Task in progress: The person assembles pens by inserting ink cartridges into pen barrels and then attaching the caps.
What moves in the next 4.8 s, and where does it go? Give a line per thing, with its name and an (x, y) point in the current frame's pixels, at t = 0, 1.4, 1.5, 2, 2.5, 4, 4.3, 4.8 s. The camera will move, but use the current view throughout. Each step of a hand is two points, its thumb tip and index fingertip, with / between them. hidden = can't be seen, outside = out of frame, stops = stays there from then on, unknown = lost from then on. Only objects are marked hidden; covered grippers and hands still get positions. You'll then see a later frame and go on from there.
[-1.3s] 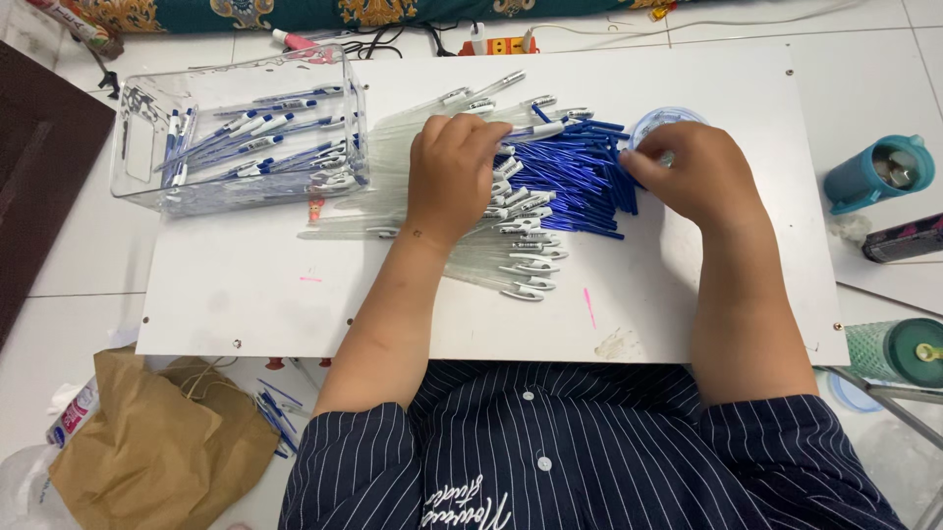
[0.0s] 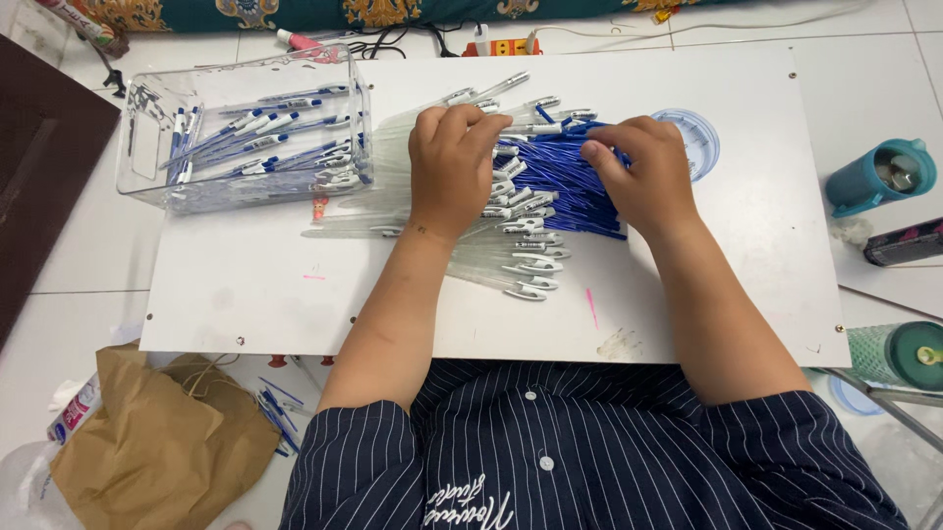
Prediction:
clear pen with white clip: hidden hidden hidden hidden (431, 80) (495, 137) (514, 146) (534, 157)
left hand: (488, 129)/(508, 124) (307, 123)/(311, 102) (314, 144)/(318, 118) (315, 150)/(326, 146) (416, 96)/(433, 89) (487, 142)/(493, 133) (500, 148)/(510, 142) (512, 150)/(530, 155)
right hand: (584, 140)/(585, 131) (691, 125)/(691, 122) (681, 131)/(682, 126) (678, 143)/(673, 137) (654, 119)/(649, 105) (657, 132)/(651, 146) (636, 133)/(642, 151) (586, 144)/(580, 164)

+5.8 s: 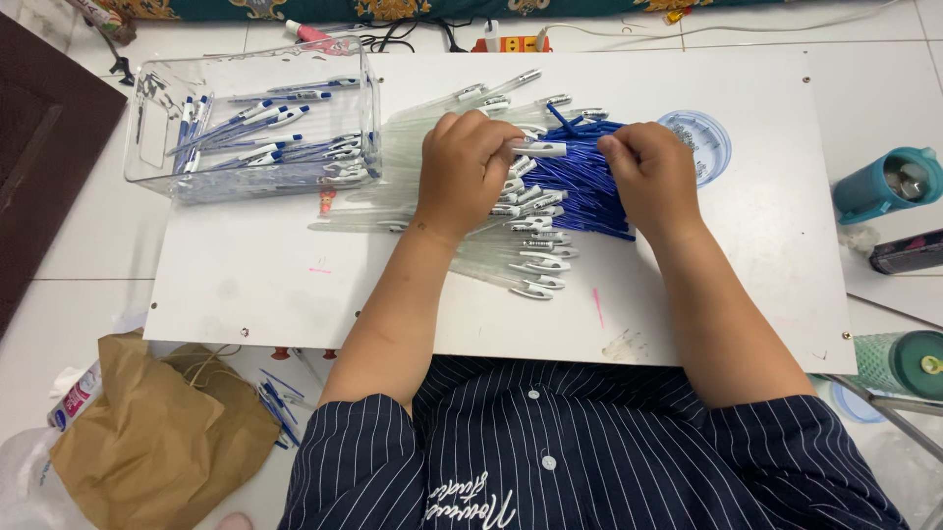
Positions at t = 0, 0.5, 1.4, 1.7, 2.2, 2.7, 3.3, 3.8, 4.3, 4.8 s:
clear pen with white clip: (519, 149) (552, 170) (449, 151) hidden hidden hidden hidden hidden hidden hidden
clear pen with white clip: hidden hidden hidden hidden hidden (531, 112) (548, 167) (525, 145) (521, 144) (557, 170)
left hand: (513, 137)/(520, 141) (558, 166)/(563, 171) (460, 163)/(460, 145) (361, 76)/(373, 58) (318, 112)/(336, 111) (520, 143)/(534, 124) (542, 173)/(559, 159) (515, 159)/(527, 147) (508, 155)/(521, 141) (537, 160)/(561, 161)
right hand: (609, 134)/(606, 145) (565, 172)/(560, 167) (699, 134)/(705, 136) (725, 113)/(724, 116) (714, 121)/(712, 118) (636, 130)/(634, 104) (606, 148)/(606, 153) (669, 116)/(658, 145) (630, 145)/(644, 150) (596, 144)/(584, 176)

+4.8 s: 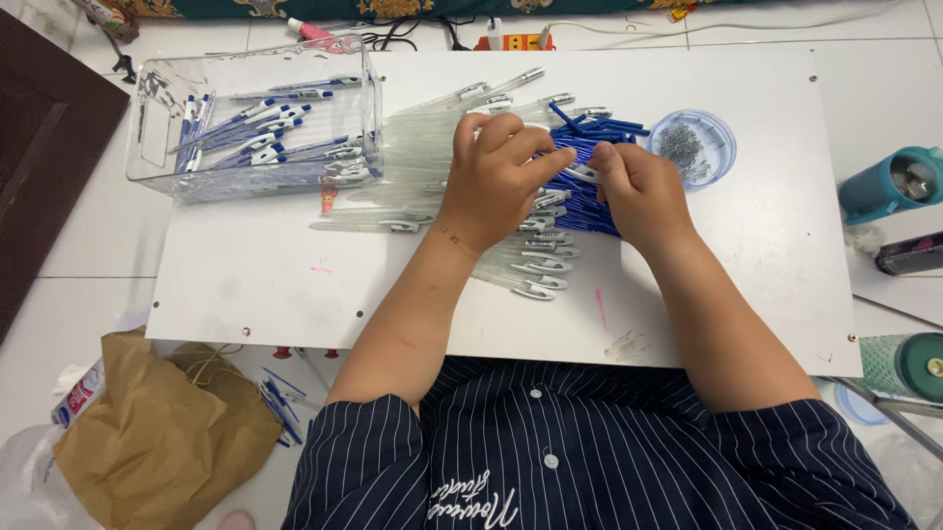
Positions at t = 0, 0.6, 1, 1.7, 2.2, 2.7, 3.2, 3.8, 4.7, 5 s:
clear pen with white clip: (563, 166) (495, 115) (539, 164) (554, 159) (466, 134) (453, 152) hidden hidden hidden hidden
clear pen with white clip: hidden hidden hidden hidden hidden hidden hidden hidden (410, 71) (556, 158)
left hand: (542, 157)/(567, 158) (485, 125)/(511, 114) (539, 154)/(545, 140) (565, 155)/(570, 171) (468, 136)/(476, 125) (465, 169)/(470, 145) (325, 143)/(316, 120) (353, 137)/(326, 145) (412, 77)/(414, 60) (553, 172)/(565, 164)
right hand: (602, 141)/(589, 173) (616, 154)/(616, 163) (589, 161)/(588, 154) (569, 167)/(564, 154) (679, 126)/(675, 120) (702, 141)/(700, 131) (704, 127)/(708, 122) (697, 128)/(699, 132) (675, 117)/(672, 107) (627, 146)/(626, 121)

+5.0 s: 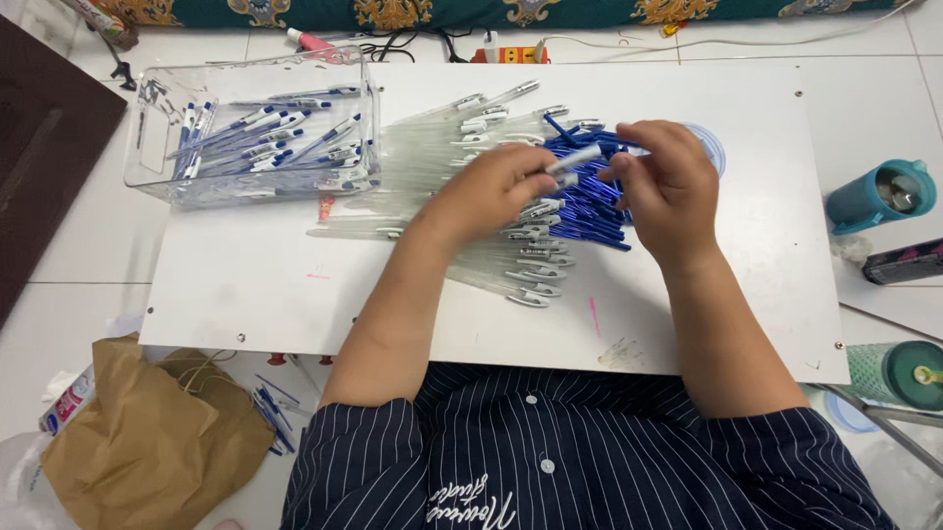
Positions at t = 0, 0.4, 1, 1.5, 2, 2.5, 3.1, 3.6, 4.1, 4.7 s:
clear pen with white clip: (554, 166) (557, 182) (576, 170) (562, 164) (525, 148) (523, 149) (522, 145) (516, 146) (530, 147) (578, 172)
blue pen plunger tube: hidden hidden (638, 150) (629, 150) (659, 123) (696, 109) (638, 157) hidden hidden hidden
thin blue ink cartridge: hidden hidden hidden hidden hidden (614, 123) (611, 115) (648, 115) (609, 144) hidden
left hand: (551, 180)/(563, 172) (552, 195)/(568, 185) (561, 187)/(569, 185) (545, 182)/(552, 166) (510, 161)/(519, 161) (507, 162)/(517, 156) (510, 155)/(517, 144) (504, 158)/(513, 144) (517, 159)/(525, 142) (557, 174)/(574, 163)
right hand: (623, 156)/(623, 131) (609, 147)/(604, 159) (639, 132)/(635, 151) (640, 127)/(639, 154) (701, 110)/(684, 129) (755, 83)/(723, 122) (639, 150)/(645, 143) (718, 101)/(700, 114) (636, 137)/(631, 144) (622, 139)/(603, 169)

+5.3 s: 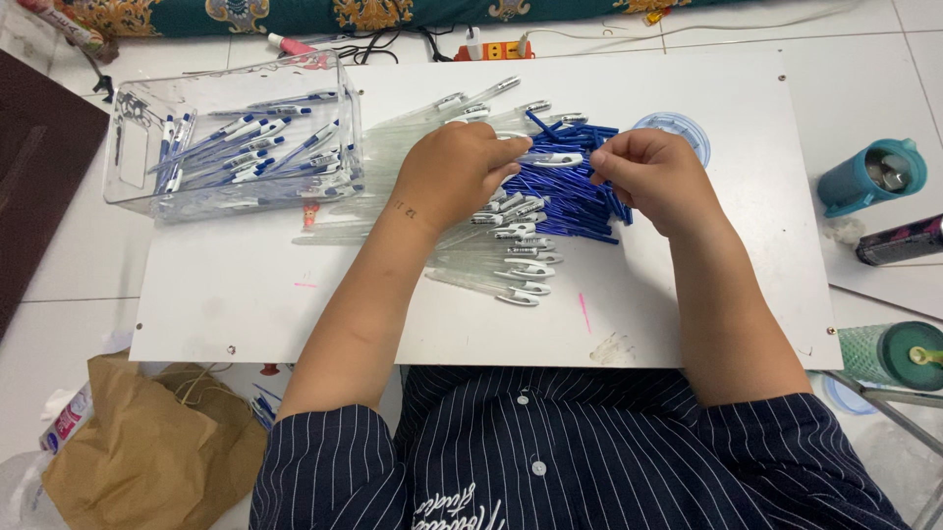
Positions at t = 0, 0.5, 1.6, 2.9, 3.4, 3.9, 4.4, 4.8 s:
clear pen with white clip: (528, 159) (432, 167) hidden hidden hidden hidden hidden hidden
clear pen with white clip: hidden hidden (399, 196) (514, 170) (506, 155) (536, 173) (502, 141) (494, 123)
blue pen plunger tube: hidden hidden hidden (625, 142) (621, 162) hidden hidden hidden
left hand: (515, 165)/(530, 148) (424, 182)/(429, 157) (420, 202)/(411, 146) (506, 176)/(520, 156) (507, 165)/(509, 141) (516, 171)/(551, 161) (463, 156)/(509, 131) (480, 140)/(489, 119)
right hand: (593, 157)/(594, 162) (680, 118)/(683, 126) (648, 119)/(645, 113) (654, 126)/(633, 155) (630, 155)/(629, 149) (584, 154)/(568, 186) (617, 159)/(608, 151) (629, 147)/(618, 144)

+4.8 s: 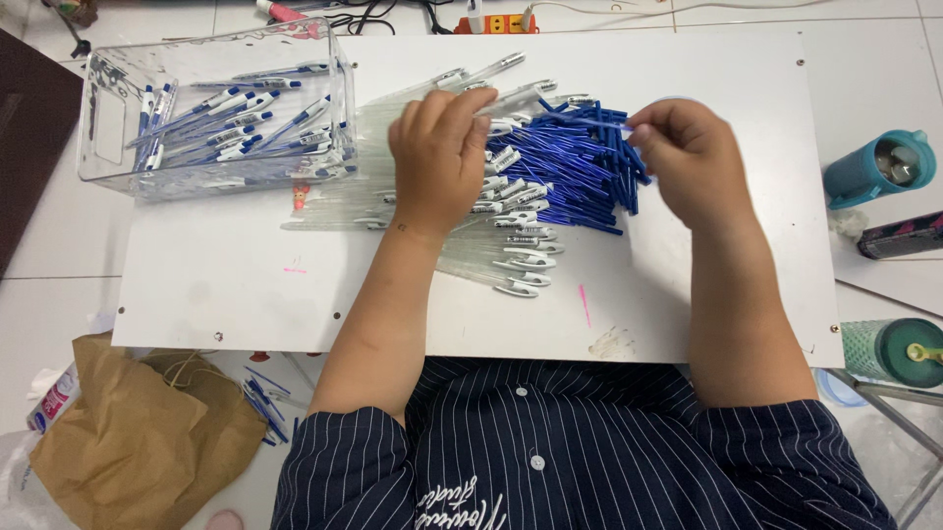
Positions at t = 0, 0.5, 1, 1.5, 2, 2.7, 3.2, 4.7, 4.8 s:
clear pen with white clip: (498, 102) (499, 132) (548, 175) (532, 153) (440, 159) hidden hidden hidden hidden
left hand: (483, 120)/(493, 98) (496, 121)/(502, 129) (547, 158)/(552, 171) (559, 177)/(547, 125) (456, 174)/(459, 159) (452, 188)/(458, 150) (427, 141)/(424, 116) (535, 166)/(566, 134) (533, 171)/(563, 141)
right hand: (641, 131)/(629, 129) (630, 129)/(617, 121) (561, 173)/(554, 146) (581, 149)/(588, 139) (689, 124)/(681, 114) (685, 127)/(695, 110) (689, 113)/(693, 105) (619, 133)/(610, 121) (619, 133)/(610, 122)

